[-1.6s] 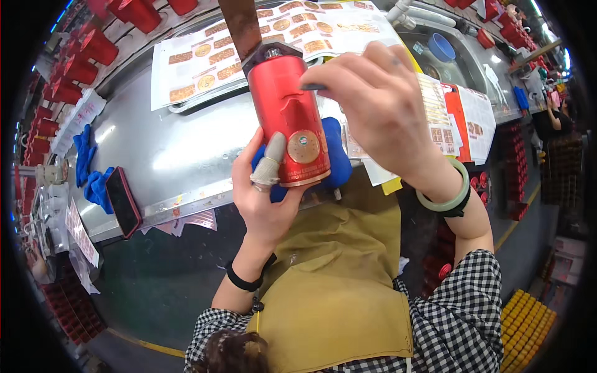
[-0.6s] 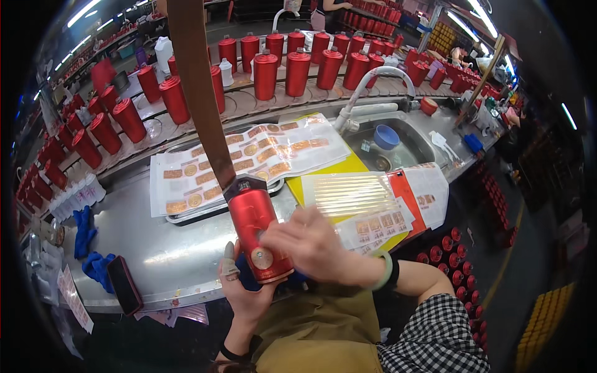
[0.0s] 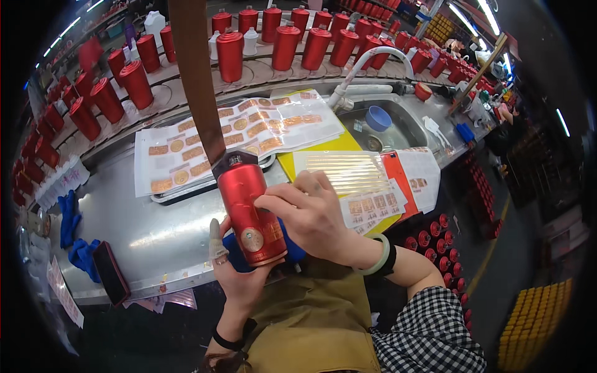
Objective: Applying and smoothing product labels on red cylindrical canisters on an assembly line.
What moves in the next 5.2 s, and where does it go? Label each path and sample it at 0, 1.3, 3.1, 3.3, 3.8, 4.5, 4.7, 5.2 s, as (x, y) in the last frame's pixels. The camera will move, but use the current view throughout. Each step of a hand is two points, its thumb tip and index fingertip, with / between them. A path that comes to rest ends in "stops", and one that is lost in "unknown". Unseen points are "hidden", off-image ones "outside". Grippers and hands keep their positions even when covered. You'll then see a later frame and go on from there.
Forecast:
dark scraper card: hidden (258, 217) (274, 218) (266, 270) (276, 207) (286, 231) (289, 237) (401, 222)
left hand: (275, 253)/(218, 220) (276, 256)/(223, 220) (266, 259)/(231, 225) (267, 255)/(233, 221) (270, 254)/(233, 218) (266, 254)/(231, 217) (268, 255)/(232, 221) (254, 256)/(225, 228)
right hand: (274, 211)/(264, 202) (280, 224)/(271, 218) (280, 221)/(274, 214) (282, 254)/(273, 250) (281, 221)/(272, 214) (276, 264)/(264, 258) (295, 248)/(293, 232) (402, 179)/(403, 178)

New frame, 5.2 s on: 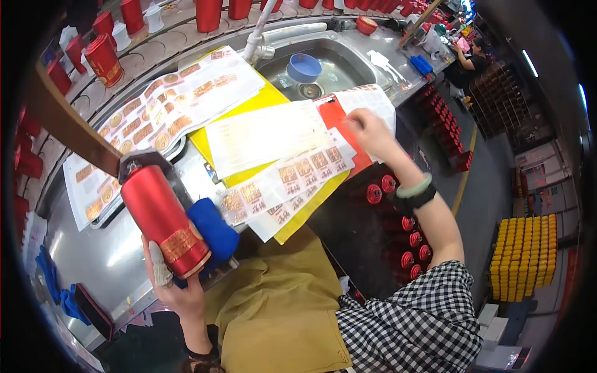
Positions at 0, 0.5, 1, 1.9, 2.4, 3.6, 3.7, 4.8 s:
dark scraper card: (351, 179) (400, 155) hidden hidden hidden hidden hidden hidden
white decal sheet with tissue cover: (369, 104) (366, 121) (384, 91) (402, 96) (423, 71) (378, 101) (378, 101) (371, 88)
left hand: (191, 259)/(151, 241) (185, 266)/(149, 251) (186, 264)/(147, 247) (194, 264)/(149, 249) (152, 254)/(154, 234) (191, 272)/(149, 256) (191, 272)/(149, 257) (190, 264)/(152, 246)
right hand: (346, 126)/(348, 124) (393, 138)/(391, 142) (406, 87)/(403, 83) (430, 79)/(426, 74) (462, 64)/(445, 54) (300, 91)/(296, 93) (303, 89)/(299, 90) (330, 104)/(323, 91)

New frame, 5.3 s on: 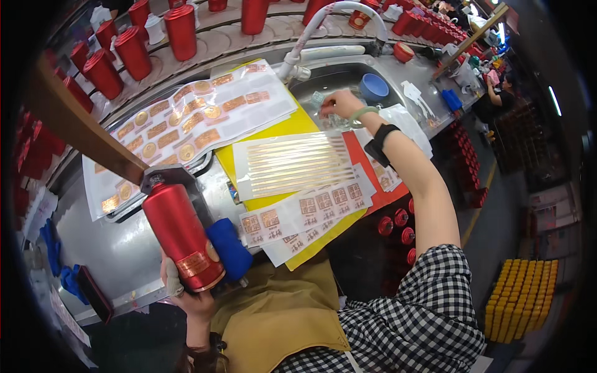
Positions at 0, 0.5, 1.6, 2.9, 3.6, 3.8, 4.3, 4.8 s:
red bottle: (182, 236) (193, 228) (178, 237) (186, 235) stops
dark scraper card: hidden hidden hidden (198, 187) (219, 203) stops
gold character label decal: hidden (301, 107) (203, 210) (184, 224) stops
left hand: (198, 276)/(167, 257) (209, 271)/(174, 242) (170, 245)/(135, 212) (191, 237)/(163, 200) (168, 213)/(157, 191) stops
right hand: (321, 112)/(323, 106) (304, 107)/(304, 100) (214, 197)/(211, 191) (173, 197)/(171, 189) (183, 214)/(195, 176) (182, 212)/(195, 177) (182, 216)/(194, 178) (183, 218)/(195, 178)

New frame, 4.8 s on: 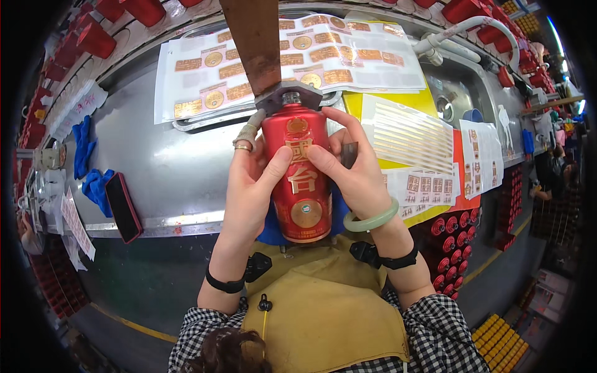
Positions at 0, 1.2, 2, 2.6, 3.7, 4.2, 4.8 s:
dark scraper card: (349, 154) (346, 154) (345, 147) (346, 150) (307, 105) (332, 83) (348, 167)
left hand: (285, 148)/(265, 114) (291, 149)/(266, 115) (302, 155)/(267, 116) (281, 141)/(266, 114) (299, 153)/(265, 117) (287, 152)/(270, 119) (287, 169)/(265, 127)
right hand: (304, 154)/(323, 114) (301, 151)/(320, 115) (299, 145)/(318, 113) (299, 152)/(317, 112) (332, 108)/(305, 99) (346, 82)/(325, 66) (308, 179)/(321, 128)

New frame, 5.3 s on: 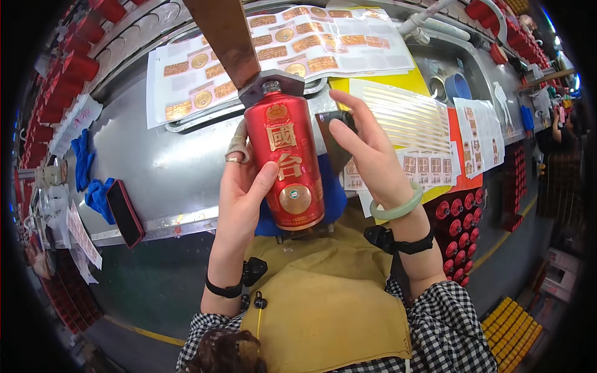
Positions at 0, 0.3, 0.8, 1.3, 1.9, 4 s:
dark scraper card: (334, 135) (315, 134) (346, 128) (337, 159) (331, 177) (329, 173)
gold character label decal: (284, 147) (283, 147) (280, 147) (273, 147) stops
left hand: (274, 161)/(253, 122) (272, 160)/(255, 124) (270, 159)/(258, 125) (271, 163)/(250, 124) (291, 170)/(256, 125) (291, 172)/(252, 121)
right hand: (328, 124)/(329, 100) (314, 131)/(315, 105) (348, 126)/(346, 103) (334, 151)/(333, 131) (320, 172)/(328, 158) (305, 176)/(314, 160)

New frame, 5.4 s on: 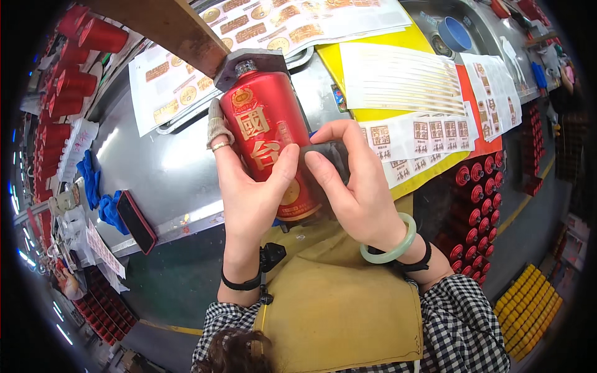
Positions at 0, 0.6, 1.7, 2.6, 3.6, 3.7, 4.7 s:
dark scraper card: (326, 163) (312, 135) (328, 153) (297, 97) hidden hidden (304, 53)
gold character label decal: (257, 134) (257, 134) (257, 134) (259, 133) (281, 123) (279, 115) (269, 132)
left hand: (292, 146)/(239, 104) (261, 129)/(226, 98) (285, 144)/(232, 99) (324, 196)/(235, 122) (317, 194)/(235, 136) (318, 195)/(238, 135) (300, 188)/(242, 104)
right hand: (314, 157)/(320, 139) (295, 133)/(307, 118) (328, 151)/(325, 137) (324, 102)/(298, 92) (297, 178)/(273, 173) (292, 177)/(263, 169) (319, 64)/(297, 36)

